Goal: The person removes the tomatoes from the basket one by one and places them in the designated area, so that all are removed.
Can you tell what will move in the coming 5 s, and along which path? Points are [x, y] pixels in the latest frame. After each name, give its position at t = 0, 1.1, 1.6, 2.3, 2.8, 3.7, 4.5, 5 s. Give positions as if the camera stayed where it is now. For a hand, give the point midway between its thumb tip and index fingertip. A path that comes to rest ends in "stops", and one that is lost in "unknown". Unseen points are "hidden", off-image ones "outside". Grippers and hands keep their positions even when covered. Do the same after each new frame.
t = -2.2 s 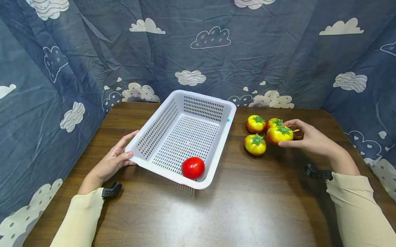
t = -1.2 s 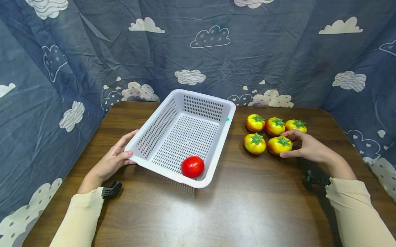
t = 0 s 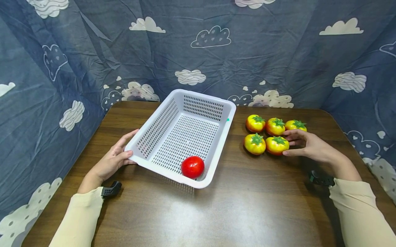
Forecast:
yellow-red tomato with green stem: [192, 167] [192, 167] [192, 167] [192, 167] [192, 167] [187, 151] [186, 147] [189, 145]
right hand: [287, 142] [242, 123] [202, 142] [193, 158] [191, 160] [190, 149] stops

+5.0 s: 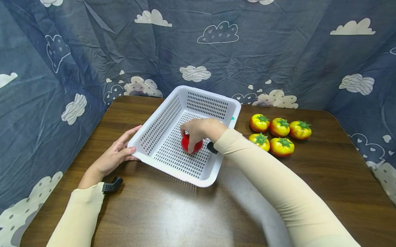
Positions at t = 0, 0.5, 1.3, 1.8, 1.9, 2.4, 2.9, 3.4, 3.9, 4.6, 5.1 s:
yellow-red tomato with green stem: [192, 143] [187, 138] [192, 128] [200, 125] [201, 125] [212, 123] [222, 123] [231, 123] [241, 124] [257, 125] [274, 128]
right hand: [193, 144] [190, 137] [197, 125] [204, 123] [205, 123] [219, 122] [228, 122] [240, 123] [249, 125] [266, 127] [282, 129]

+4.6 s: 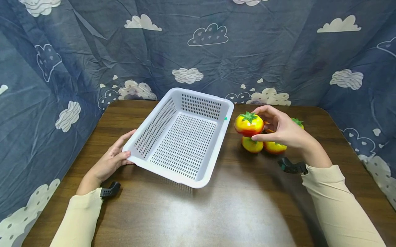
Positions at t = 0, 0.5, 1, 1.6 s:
yellow-red tomato with green stem: [249, 125] [265, 126] [284, 130] [300, 135]
right hand: [257, 126] [273, 127] [290, 131] [305, 136]

